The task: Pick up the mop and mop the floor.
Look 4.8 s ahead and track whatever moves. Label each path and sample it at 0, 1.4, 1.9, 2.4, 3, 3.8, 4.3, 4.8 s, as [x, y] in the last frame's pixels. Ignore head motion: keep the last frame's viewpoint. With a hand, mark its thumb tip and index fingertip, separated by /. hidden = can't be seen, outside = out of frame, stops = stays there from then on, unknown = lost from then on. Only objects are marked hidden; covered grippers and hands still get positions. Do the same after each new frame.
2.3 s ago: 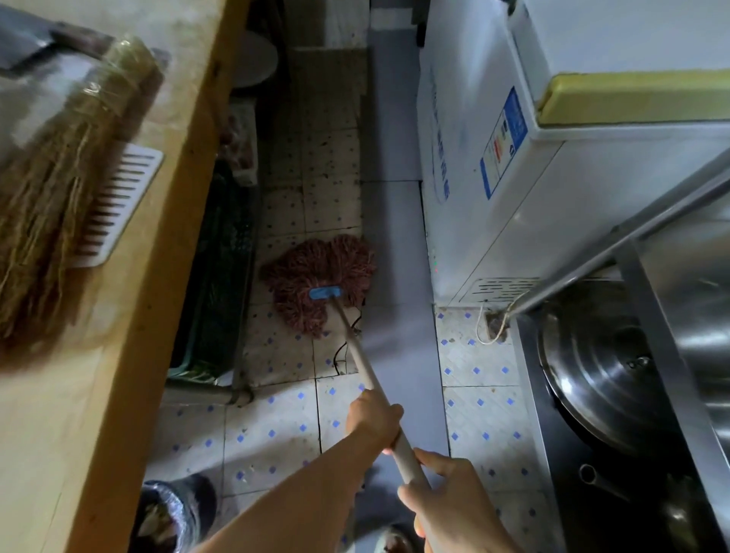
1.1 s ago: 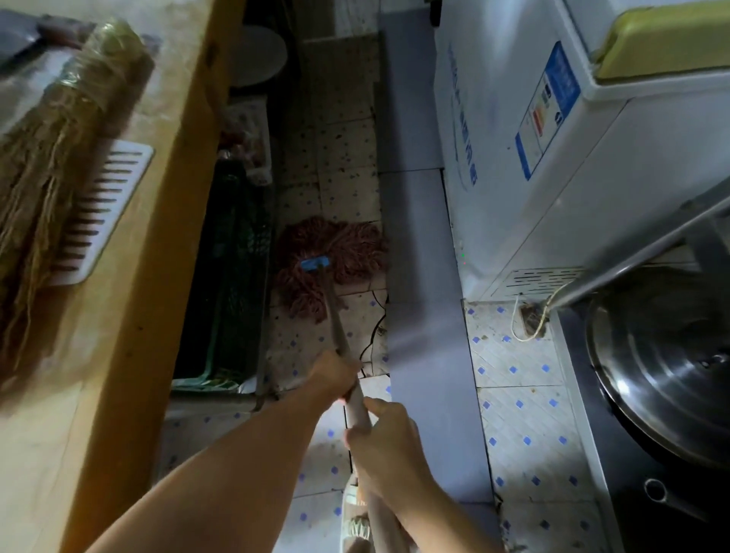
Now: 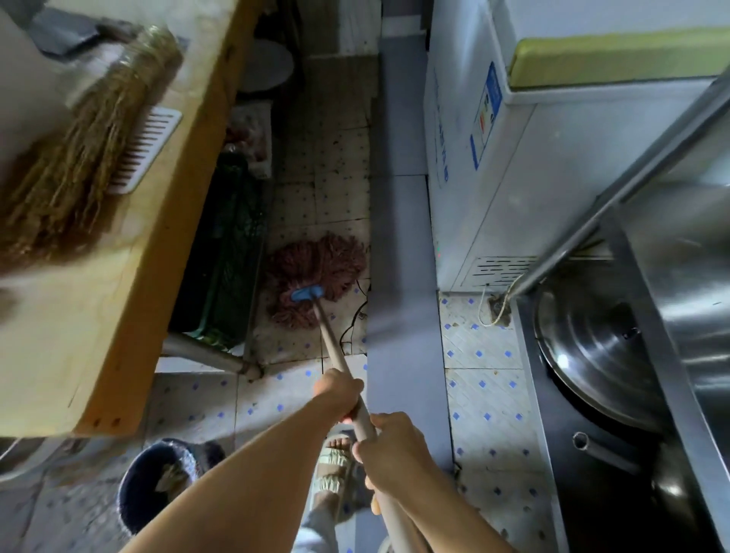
pink string mop with long handle: [327, 336] [317, 309] [364, 423] [343, 432] [301, 382] [270, 411] [295, 545] [289, 455]
right hand: [358, 448]/[358, 429] [335, 394]/[336, 386] outside outside [291, 528]/[289, 512] outside/[280, 514] outside outside

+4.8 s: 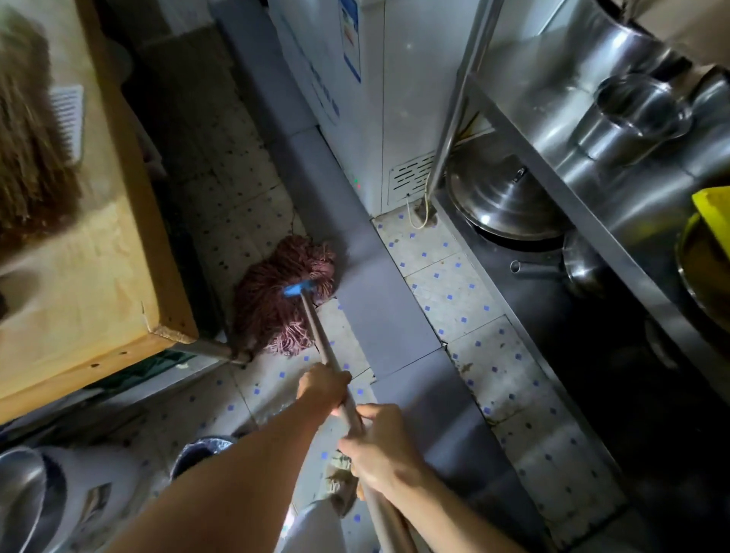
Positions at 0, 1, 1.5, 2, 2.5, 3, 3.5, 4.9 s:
pink string mop with long handle: [317, 333] [337, 393] [370, 427] [341, 377] [317, 428] outside [279, 539] [386, 413]
left hand: [342, 375]/[333, 383] [371, 440]/[357, 444] [395, 487]/[378, 488] [358, 423]/[341, 418] [328, 482]/[317, 472] outside outside [383, 447]/[375, 438]
right hand: [336, 425]/[339, 426] [363, 516]/[367, 509] outside [319, 504]/[317, 495] outside outside outside [335, 504]/[343, 491]

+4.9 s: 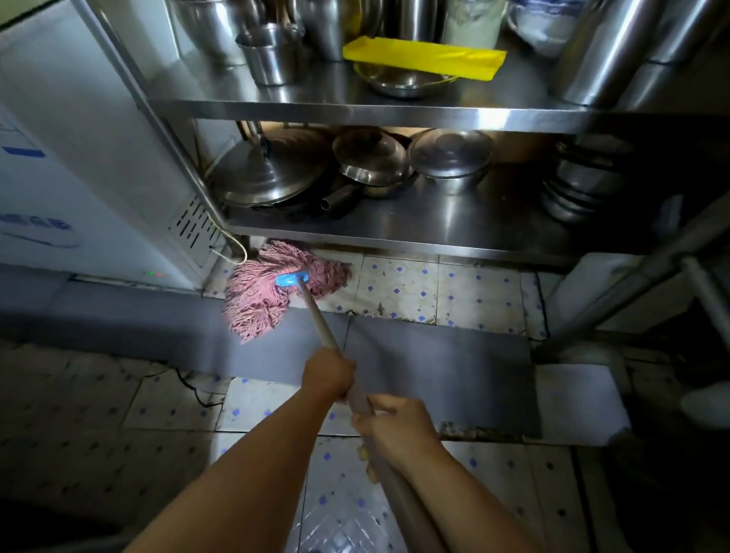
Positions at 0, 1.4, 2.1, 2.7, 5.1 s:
pink string mop with long handle: [317, 319] [602, 413] [399, 393] [254, 339] [668, 515]
left hand: [354, 361]/[344, 368] [618, 482]/[582, 466] [434, 444]/[417, 441] [294, 378]/[285, 385] outside
right hand: [352, 421]/[347, 405] outside outside [263, 446]/[252, 433] outside

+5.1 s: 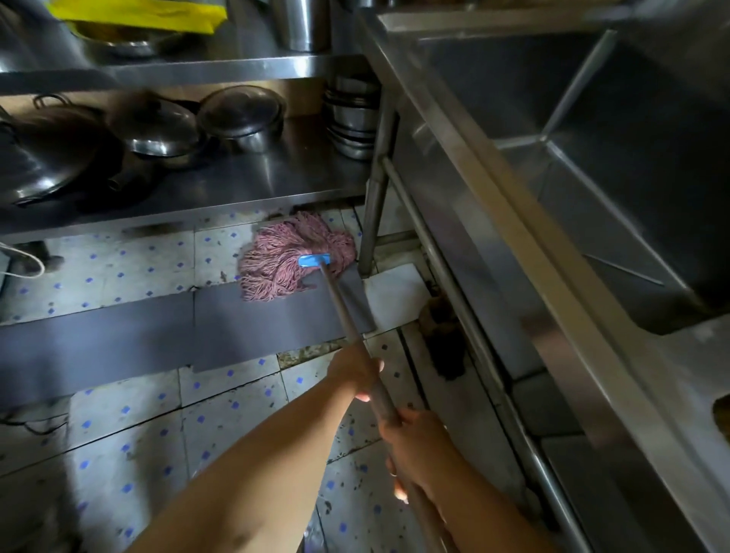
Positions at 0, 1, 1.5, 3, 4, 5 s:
pink string mop with long handle: [341, 308] [387, 439] [357, 369] outside outside outside
left hand: [378, 358]/[368, 363] [425, 522]/[423, 543] [385, 425]/[375, 431] [49, 537]/[47, 547] outside outside
right hand: [382, 414]/[377, 430] outside [386, 500]/[386, 504] outside outside outside

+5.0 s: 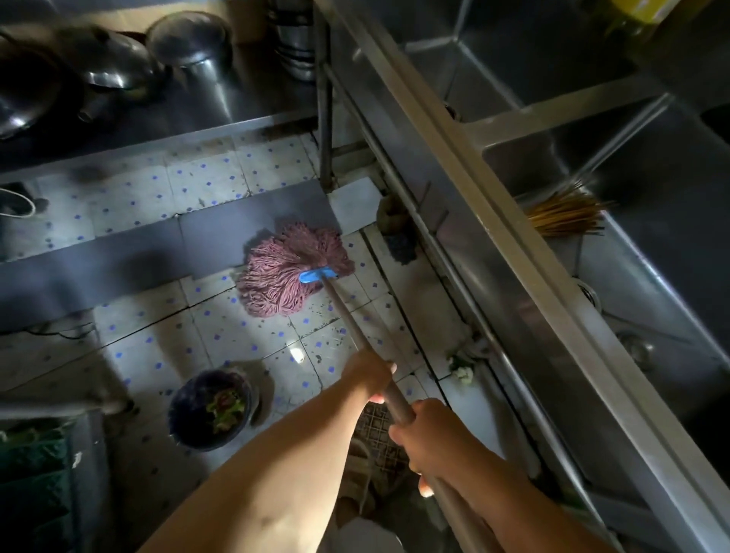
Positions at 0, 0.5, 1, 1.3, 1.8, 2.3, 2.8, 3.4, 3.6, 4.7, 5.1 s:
pink string mop with long handle: [347, 319] [272, 345] [133, 406] [117, 411] [223, 359] [359, 315] [358, 286] [320, 263] [300, 274] [314, 297] [312, 169]
left hand: [390, 362]/[381, 360] [324, 385]/[319, 392] [215, 422]/[210, 437] [201, 419]/[192, 433] [291, 387]/[290, 396] [407, 369]/[404, 368] [396, 331]/[393, 335] [355, 302]/[350, 306] [347, 323]/[342, 325] [306, 290]/[315, 299] [289, 216]/[299, 212]
right hand: [392, 420]/[398, 416] [325, 462]/[332, 437] [208, 505]/[216, 488] [187, 495]/[204, 477] [288, 461]/[300, 449] [419, 429]/[421, 416] [391, 382]/[402, 369] [346, 340]/[357, 332] [339, 366]/[349, 352] [297, 282]/[293, 304] [290, 168]/[277, 168]

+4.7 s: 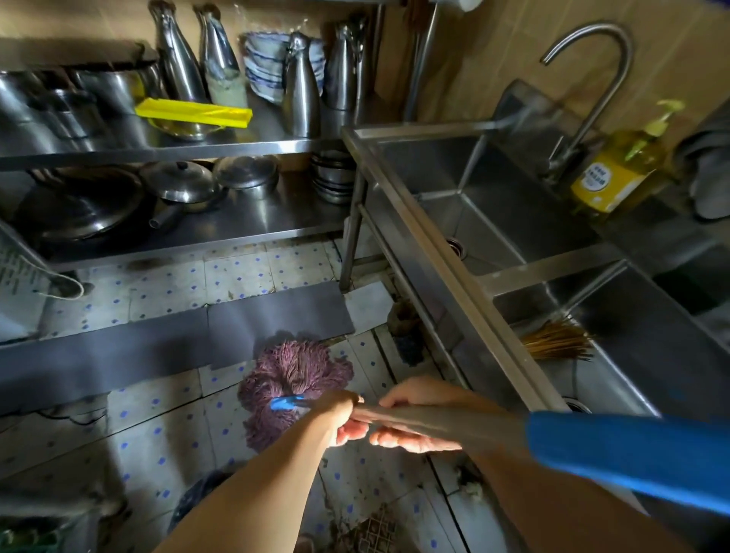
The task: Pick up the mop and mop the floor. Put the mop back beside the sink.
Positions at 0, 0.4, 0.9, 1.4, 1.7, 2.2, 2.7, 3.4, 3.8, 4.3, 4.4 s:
pink string mop with long handle: [371, 415] [372, 312] [359, 250] [362, 232] [377, 182] [518, 118] outside hidden hidden hidden hidden
left hand: [354, 403]/[363, 413] [344, 339]/[353, 337] [337, 296]/[329, 286] [352, 269]/[344, 263] [369, 228]/[359, 226] [480, 199]/[467, 198] outside unknown
right hand: [373, 410]/[367, 426] [365, 318]/[355, 317] [345, 237]/[353, 248] [360, 188]/[368, 206] [382, 104]/[391, 128] outside unknown

